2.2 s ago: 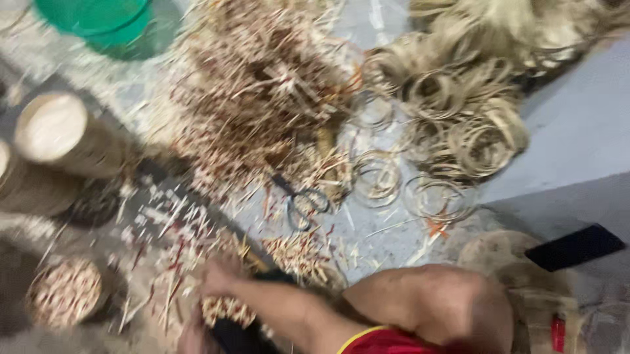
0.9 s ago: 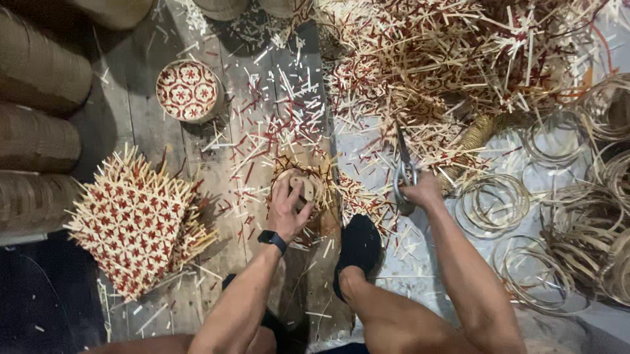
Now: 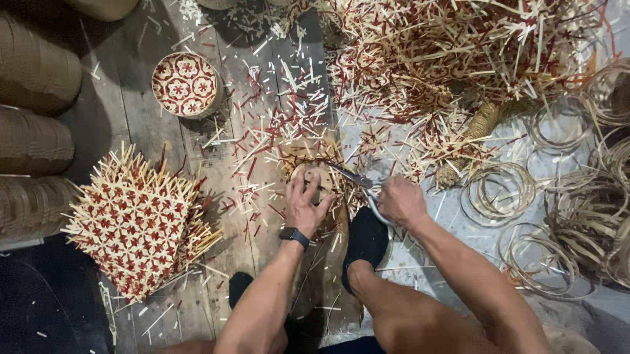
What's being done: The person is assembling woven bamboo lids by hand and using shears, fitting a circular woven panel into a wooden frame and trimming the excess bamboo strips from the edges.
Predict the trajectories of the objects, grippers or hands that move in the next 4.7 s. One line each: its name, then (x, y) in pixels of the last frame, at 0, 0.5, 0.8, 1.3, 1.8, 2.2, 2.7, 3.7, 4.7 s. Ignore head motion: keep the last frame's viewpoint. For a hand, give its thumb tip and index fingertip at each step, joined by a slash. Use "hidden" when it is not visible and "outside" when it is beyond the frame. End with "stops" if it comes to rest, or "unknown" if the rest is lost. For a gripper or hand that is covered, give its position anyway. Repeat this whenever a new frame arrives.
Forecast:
large metal shears: (368, 187) (367, 178) (366, 176) (377, 178) (361, 174) (364, 175) (361, 175) (356, 174) (363, 176)
left hand: (330, 197)/(318, 173) (324, 199)/(320, 176) (319, 200)/(317, 174) (329, 204)/(318, 175) (331, 203)/(312, 169) (327, 203)/(319, 169) (314, 207)/(329, 180) (330, 199)/(305, 176) (322, 211)/(314, 177)
right hand: (382, 196)/(390, 190) (380, 183)/(391, 172) (381, 186)/(388, 172) (383, 183)/(392, 168) (376, 184)/(394, 173) (377, 177)/(387, 171) (369, 185)/(386, 178) (366, 183)/(381, 173) (380, 182)/(387, 179)

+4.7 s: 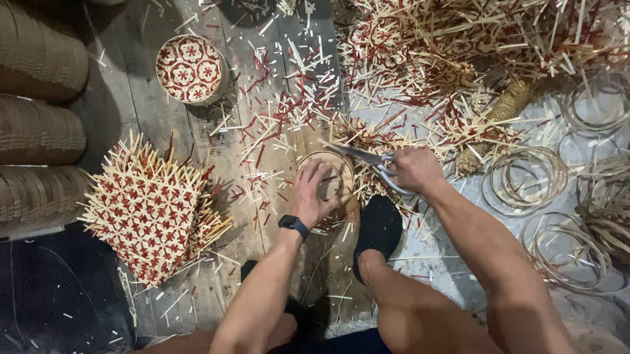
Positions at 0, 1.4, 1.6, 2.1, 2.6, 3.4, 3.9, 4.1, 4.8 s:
large metal shears: (378, 162) (414, 155) (414, 151) (414, 156) stops
round wooden mold: (325, 179) (330, 182) (332, 184) (337, 186) (331, 184) (327, 181) (340, 186) (361, 181) (361, 204)
round woven bamboo lid: (325, 181) (330, 183) (332, 185) (337, 187) (331, 185) (324, 181) (314, 183) (299, 174) (250, 96)
left hand: (334, 198)/(327, 164) (324, 168)/(301, 157) (325, 159)/(317, 155) (321, 157)/(316, 155) (306, 184)/(301, 182) (304, 193)/(302, 183) (280, 173)/(290, 176) (269, 181)/(275, 179) (233, 136)/(243, 127)
right hand: (395, 168)/(403, 165) (404, 170)/(437, 164) (395, 171)/(408, 152) (359, 173)/(363, 174) (354, 187)/(356, 189) (331, 205)/(354, 165) (348, 189)/(356, 180) (378, 186)/(371, 177) (375, 205)/(369, 190)

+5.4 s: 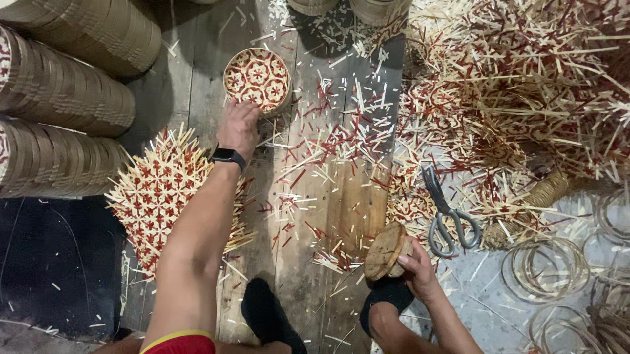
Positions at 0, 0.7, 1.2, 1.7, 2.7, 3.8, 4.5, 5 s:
round wooden mold: (386, 252) (349, 228) (335, 227) hidden hidden hidden hidden hidden
round woven bamboo lid: (257, 81) (246, 88) stops
star-patterned woven bamboo panel: (162, 202) (162, 202) (152, 215) (343, 224) (348, 222) (348, 217) (349, 217) (348, 233)
flower-patterned woven bamboo panel: hidden hidden hidden (253, 171) (307, 144) hidden hidden hidden
left hand: (250, 119)/(260, 111) (324, 218)/(320, 209) (182, 244)/(167, 230) (338, 281)/(351, 267) (295, 182)/(299, 181) (321, 225)/(314, 218) (320, 225)/(309, 213) (306, 219)/(292, 204)
right hand: (403, 259)/(397, 241) (372, 229)/(367, 221) (362, 248)/(356, 253) (396, 230)/(377, 229) (378, 236)/(383, 226) (378, 237)/(382, 226) (527, 280)/(540, 281) (573, 294)/(578, 299)

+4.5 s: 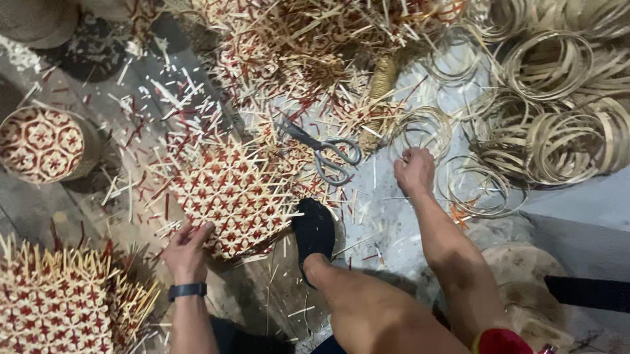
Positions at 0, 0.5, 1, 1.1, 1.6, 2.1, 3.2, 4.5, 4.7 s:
star-patterned woven bamboo panel: (230, 201) (220, 213) stops
thin bamboo ring: (421, 136) (429, 143) (322, 232) (293, 259) (175, 350) hidden (212, 249) (229, 205) (231, 204)
left hand: (206, 225)/(193, 221) (176, 230)/(154, 225) (306, 245)/(311, 225) (261, 254)/(276, 244) (91, 293)/outside (122, 275)/(152, 293) (133, 232)/(151, 244) (200, 216)/(194, 215) (201, 214)/(195, 214)
right hand: (401, 158)/(409, 152) (434, 147)/(440, 148) (325, 227)/(338, 217) (308, 300)/(311, 273) (167, 349)/(155, 333) (157, 317)/(166, 293) (229, 212)/(239, 229) (249, 187)/(251, 180) (250, 185)/(252, 179)

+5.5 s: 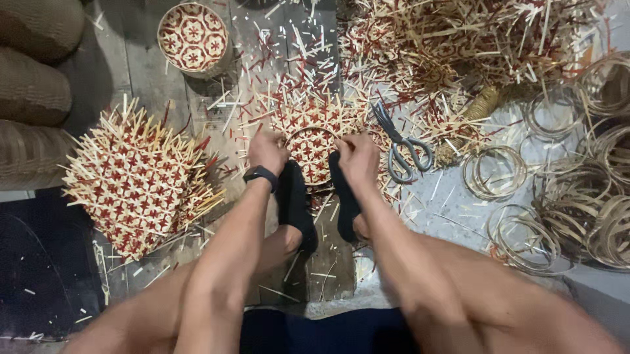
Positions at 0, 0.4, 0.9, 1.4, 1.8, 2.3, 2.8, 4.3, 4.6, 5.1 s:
large metal shears: (399, 143) (399, 143) (399, 143) (399, 143) (399, 143) (399, 143) (399, 143) (429, 162) (444, 180) (434, 150)
star-patterned woven bamboo panel: (313, 148) (321, 140) (323, 137) (316, 136) (315, 136) (312, 142) (305, 143) (351, 135) stops
thin bamboo ring: (312, 156) (321, 149) (322, 146) (315, 146) (312, 146) (312, 151) (305, 149) hidden hidden hidden
left hand: (285, 150)/(283, 140) (313, 119)/(313, 118) (310, 112)/(304, 114) (311, 113)/(303, 115) (311, 111)/(294, 109) (289, 132)/(285, 137) (281, 144)/(278, 152) (353, 164)/(327, 139) (350, 166)/(336, 134) (355, 162)/(338, 135)
right hand: (339, 142)/(345, 142) (310, 176)/(312, 187) (309, 174)/(310, 179) (331, 124)/(335, 129) (324, 101)/(324, 105) (290, 117)/(305, 119) (276, 128)/(290, 120) (449, 186)/(447, 181) (443, 179)/(449, 180) (429, 157)/(444, 154)

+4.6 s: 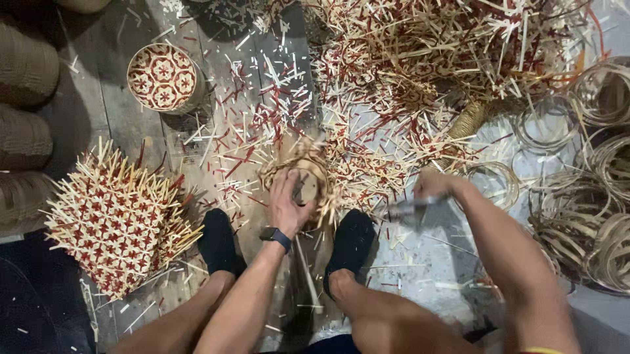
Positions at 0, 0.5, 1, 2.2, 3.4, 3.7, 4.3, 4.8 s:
large metal shears: (415, 205) (403, 174) (354, 198) (351, 181) (340, 182) (333, 179) (338, 184) (339, 185)
round wooden mold: (301, 184) (300, 182) (299, 180) (298, 183) (294, 190) stops
star-patterned woven bamboo panel: (301, 177) (302, 176) (299, 175) (295, 177) (289, 185) stops
left hand: (310, 199)/(292, 168) (314, 196)/(294, 169) (323, 190)/(297, 167) (309, 199)/(307, 177) (302, 207)/(296, 174) (294, 209)/(300, 176) (307, 204)/(292, 177) (308, 202)/(286, 173)
right hand: (414, 204)/(421, 204) (397, 183)/(415, 177) (357, 203)/(368, 194) (358, 191)/(379, 174) (362, 188)/(372, 178) (353, 189)/(370, 175) (355, 188)/(368, 181) (352, 194)/(367, 186)

